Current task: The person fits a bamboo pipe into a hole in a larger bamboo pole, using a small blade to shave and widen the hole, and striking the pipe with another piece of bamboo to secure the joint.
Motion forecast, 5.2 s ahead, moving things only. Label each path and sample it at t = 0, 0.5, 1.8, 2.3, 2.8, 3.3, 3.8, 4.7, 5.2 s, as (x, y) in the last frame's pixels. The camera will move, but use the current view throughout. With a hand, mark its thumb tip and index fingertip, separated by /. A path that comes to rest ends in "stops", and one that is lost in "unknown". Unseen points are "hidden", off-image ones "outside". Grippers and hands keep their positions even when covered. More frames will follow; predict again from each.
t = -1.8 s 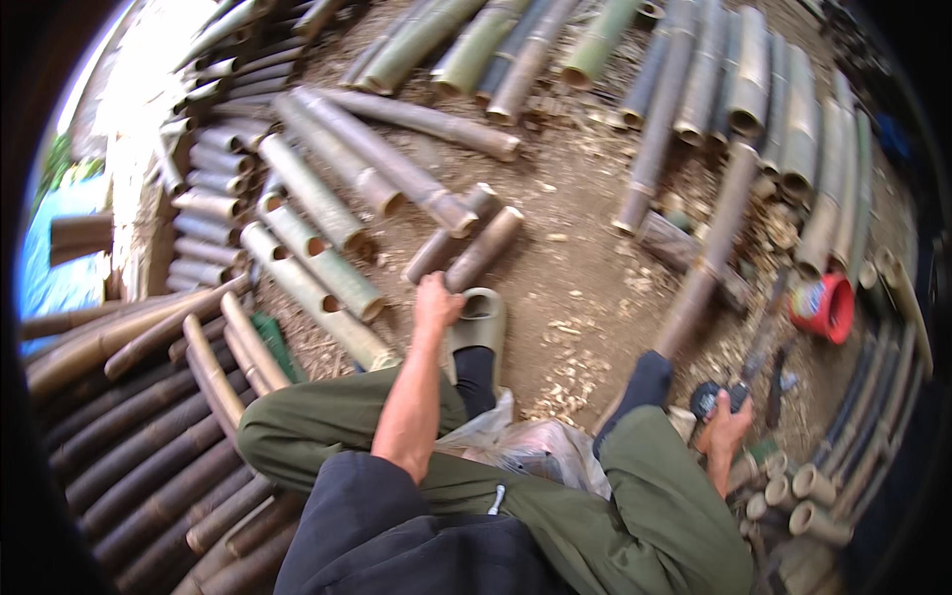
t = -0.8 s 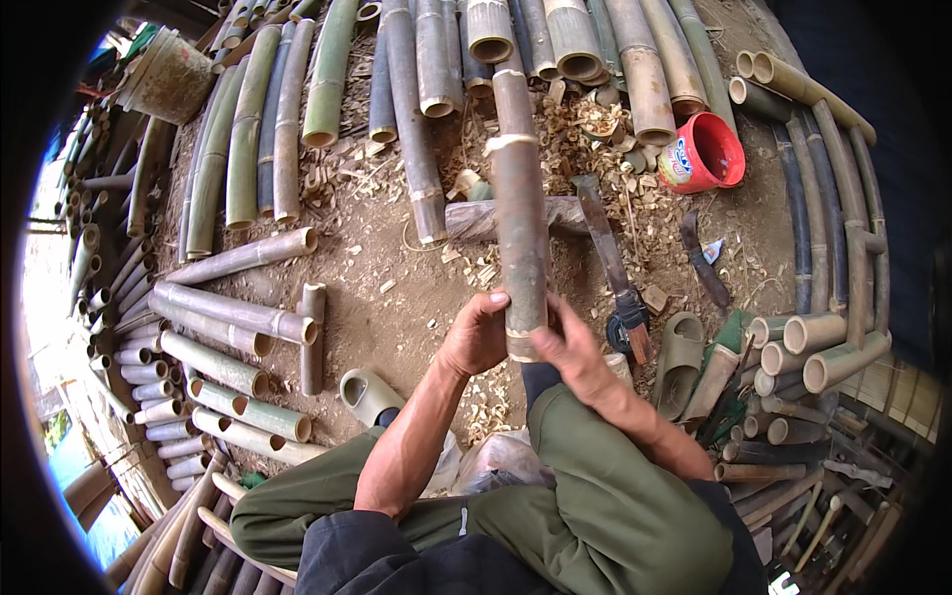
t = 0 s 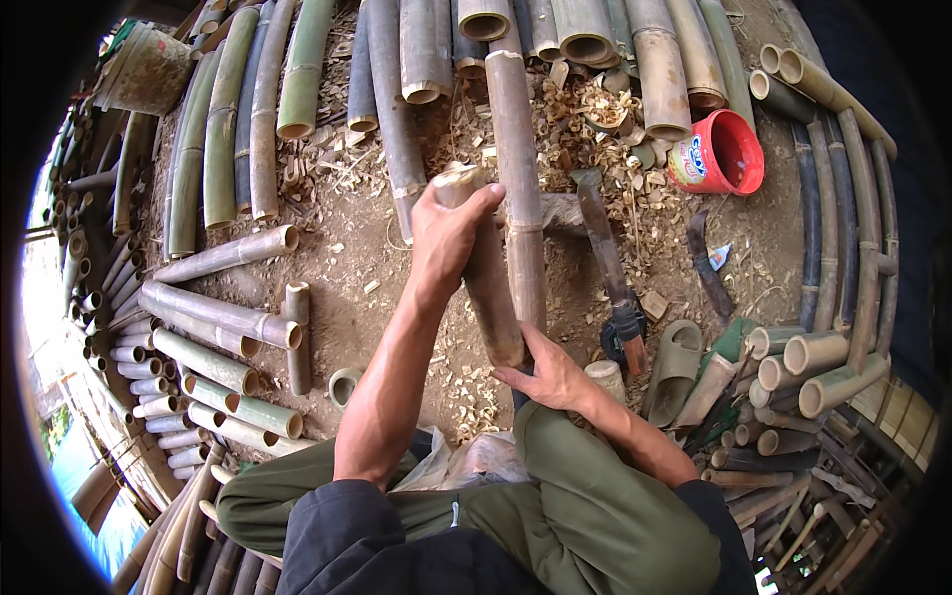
short brown bamboo pipe: (485, 272) (465, 299) (488, 296) (494, 300) (445, 287) (390, 273) stops
machete with wooden handle: (610, 268) (605, 258) (656, 233) (606, 249) (702, 258) (428, 177) (440, 237) stops
thick bamboo mallet: (607, 387) (607, 387) (607, 387) (607, 387) (607, 387) (609, 404) (666, 357) (738, 197) (572, 251)
left hand: (498, 189)/(477, 182) (503, 302)/(478, 264) (505, 323)/(454, 277) (513, 322)/(461, 280) (470, 306)/(409, 244) (440, 254)/(432, 238) (421, 246)/(382, 247) (419, 250)/(389, 249) (427, 250)/(393, 253)
right hand: (502, 364)/(516, 317) (612, 314)/(631, 282) (661, 300)/(651, 268) (638, 272)/(640, 260) (730, 296)/(727, 262) (603, 442)/(639, 414) (655, 435)/(673, 379) (703, 213)/(749, 173) (610, 309)/(623, 236)

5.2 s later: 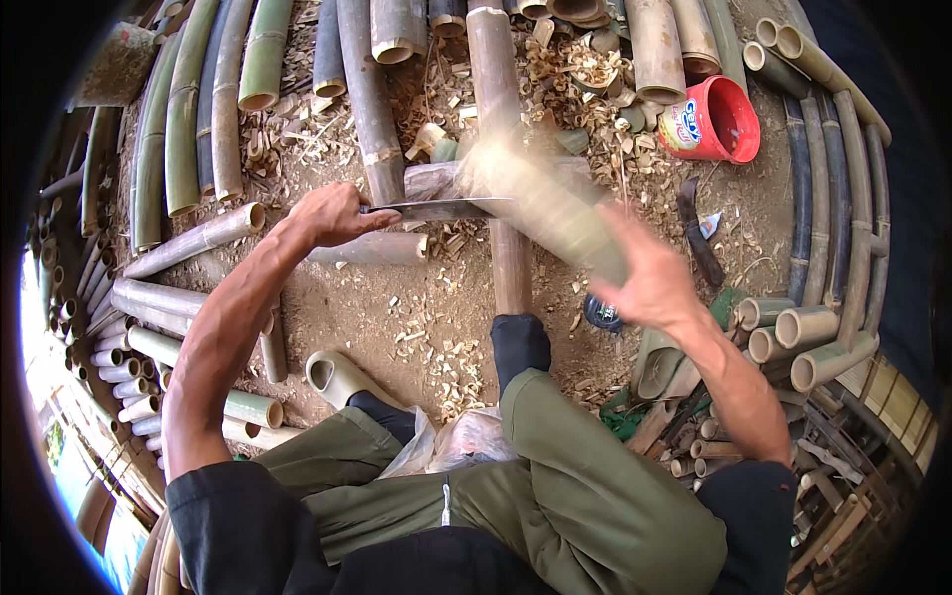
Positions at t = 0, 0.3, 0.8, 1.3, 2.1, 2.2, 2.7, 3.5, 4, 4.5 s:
machete with wooden handle: (405, 210) (424, 174) (418, 277) (419, 277) (419, 263) (416, 258) (419, 257) (421, 193) (412, 209) (414, 206)
thick bamboo mallet: (558, 216) (735, 165) (678, 195) (565, 211) (557, 409) (590, 263) (520, 433) (638, 283) (681, 219) (699, 196)
left hand: (398, 221)/(362, 226) (395, 176)/(346, 164) (382, 296)/(367, 278) (379, 290)/(370, 279) (379, 274)/(371, 260) (380, 273)/(372, 259) (381, 269)/(373, 256) (386, 200)/(349, 211) (387, 218)/(341, 227) (393, 220)/(360, 218)
right hand: (600, 278)/(614, 199) (710, 213)/(722, 145) (655, 280)/(676, 209) (610, 306)/(634, 223) (578, 359)/(553, 363) (609, 308)/(575, 276) (573, 393)/(541, 373) (655, 373)/(675, 296) (674, 311)/(686, 230) (635, 252)/(676, 186)

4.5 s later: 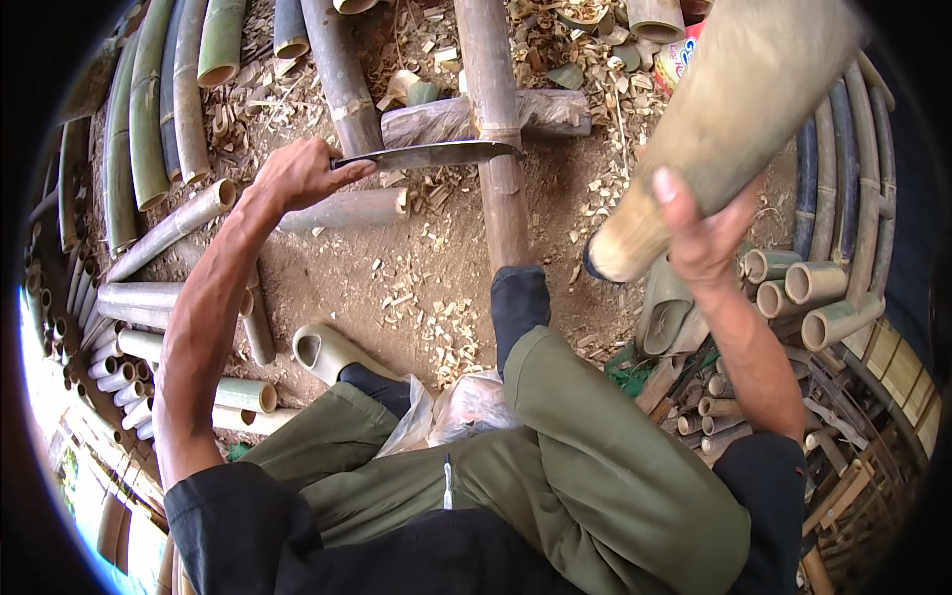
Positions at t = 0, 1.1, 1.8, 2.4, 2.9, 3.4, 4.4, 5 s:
machete with wooden handle: (394, 158) (398, 214) (247, 176) (266, 147) stops
thick bamboo mallet: (721, 126) (546, 322) (571, 279) stops
small curved carving knife: (699, 181) (699, 181) (699, 181) (706, 234) (612, 163) (502, 225) (539, 206) (475, 141)
left hand: (371, 174)/(337, 177) (360, 240)/(350, 216) (260, 157)/(229, 176) (485, 281)/(472, 253) (547, 188)/(601, 192) (506, 226)/(492, 262) (547, 323)/(528, 255) (422, 185)/(417, 175)
right hand: (648, 190)/(690, 118) (611, 310)/(552, 290) (612, 286)/(623, 266) (703, 226)/(697, 210) (596, 213)/(584, 188) (500, 271)/(507, 238) (528, 220)/(527, 230) (511, 163)/(470, 164)

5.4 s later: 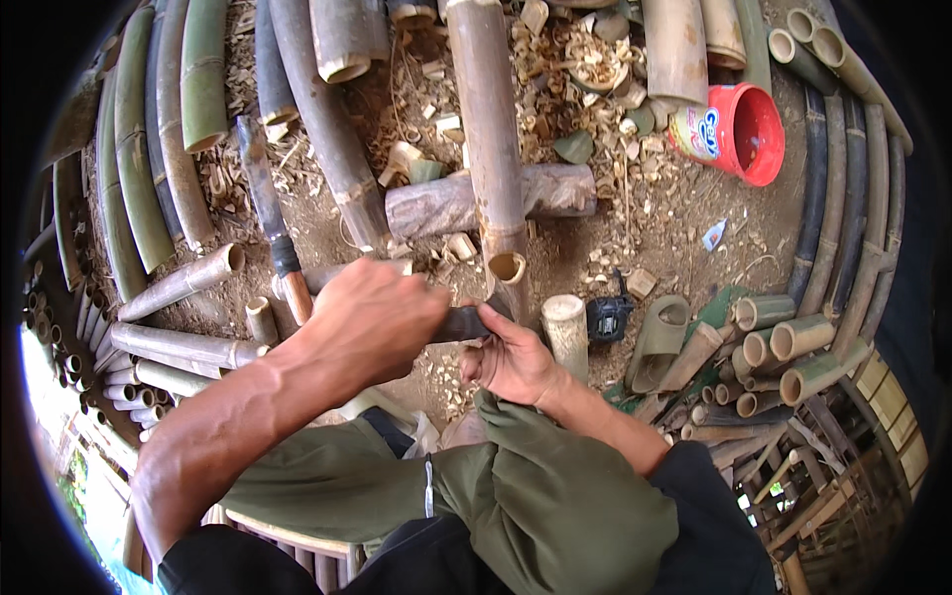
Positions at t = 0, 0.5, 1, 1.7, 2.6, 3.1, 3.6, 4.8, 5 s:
small curved carving knife: (458, 323) (525, 336) (472, 342) (451, 320) (553, 326) (558, 285) (577, 233) (565, 286) (570, 243)
left hand: (413, 331)/(411, 318) (517, 393)/(504, 367) (423, 379)/(429, 353) (439, 346)/(423, 336) (546, 392)/(498, 371) (548, 279)/(560, 310) (517, 263)/(550, 259) (539, 271)/(560, 303) (505, 264)/(541, 287)
right hand: (491, 306)/(463, 308) (520, 313)/(508, 321) (488, 326)/(472, 329) (448, 306)/(444, 317) (542, 336)/(529, 314) (572, 307)/(568, 284) (557, 275)/(563, 266) (575, 292)/(564, 273) (552, 272)/(556, 264)

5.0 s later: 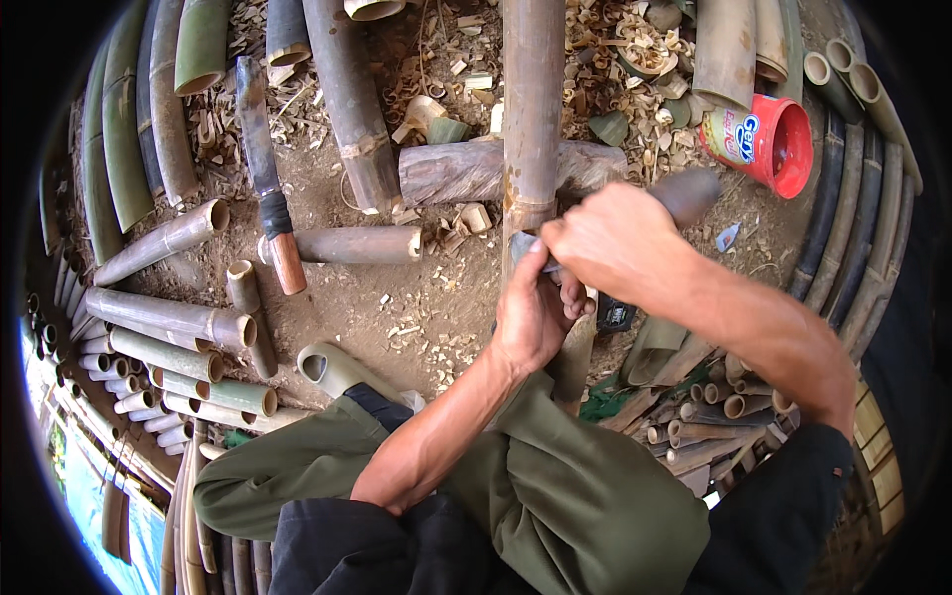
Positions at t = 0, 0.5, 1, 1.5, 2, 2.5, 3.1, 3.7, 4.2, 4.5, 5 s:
short brown bamboo pipe: (344, 245) (344, 245) (344, 245) (344, 245) (344, 245) (344, 245) (344, 245) (344, 245) (344, 245) (344, 245) (373, 251)
small curved carving knife: (610, 226) (596, 332) (469, 284) (570, 278) (485, 319) (522, 317) (507, 324) (482, 297) (589, 260) (533, 314) (672, 243)
left hand: (529, 239)/(567, 269) (579, 393)/(558, 321) (410, 317)/(406, 280) (475, 251)/(460, 261) (441, 357)/(440, 329) (470, 356)/(468, 326) (468, 373)/(471, 328) (455, 337)/(441, 307) (509, 221)/(490, 220) (481, 305)/(453, 289) (369, 254)/(373, 215)
right hand: (578, 254)/(582, 246) (573, 289)/(569, 296) (480, 254)/(447, 271) (543, 256)/(521, 246) (498, 306)/(485, 306) (520, 297)/(504, 295) (511, 304)/(498, 307) (470, 289)/(464, 290) (556, 244)/(538, 234) (542, 270)/(512, 262) (656, 240)/(680, 209)

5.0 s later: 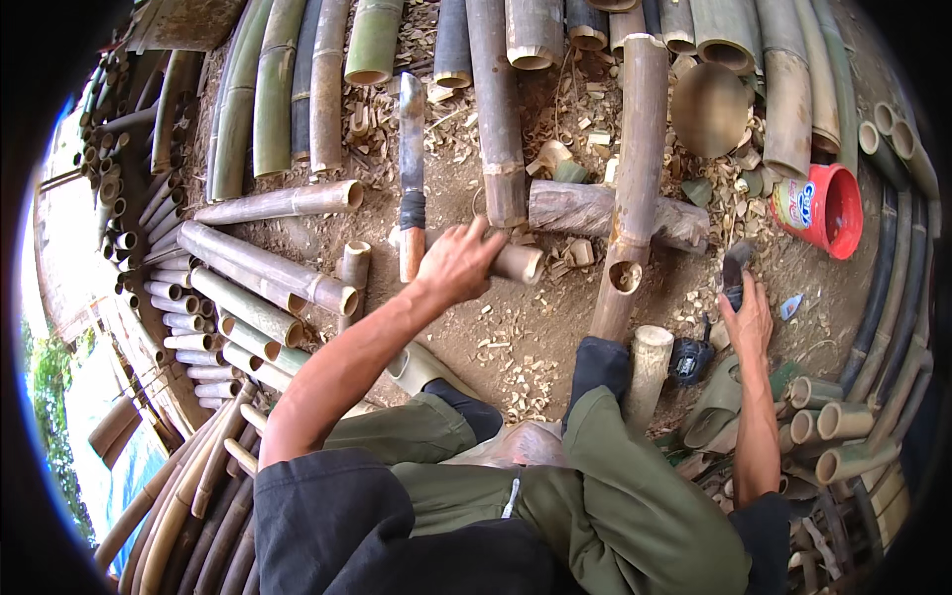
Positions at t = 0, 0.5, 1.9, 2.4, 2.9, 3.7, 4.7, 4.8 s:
short brown bamboo pipe: (488, 256) (534, 275) (664, 324) (502, 324) (497, 315) stops
thick bamboo mallet: (646, 379) (643, 364) (733, 400) (640, 351) stops
small curved carving knife: (735, 278) (742, 357) (742, 357) (742, 357) (738, 341) (623, 328) (607, 325) (608, 325)
left hand: (478, 265)/(488, 232) (555, 226)/(574, 206) (664, 352)/(699, 296) (565, 291)/(539, 240) (590, 372)/(582, 330) (621, 319)/(626, 318) (609, 306)/(583, 338) (613, 308)/(591, 338)
right hand: (724, 295)/(747, 267) (625, 412)/(658, 392) (654, 468)/(733, 422) (678, 362)/(704, 344) (715, 347)/(726, 303) (626, 375)/(632, 323) (585, 357)/(606, 312) (594, 358)/(612, 313)

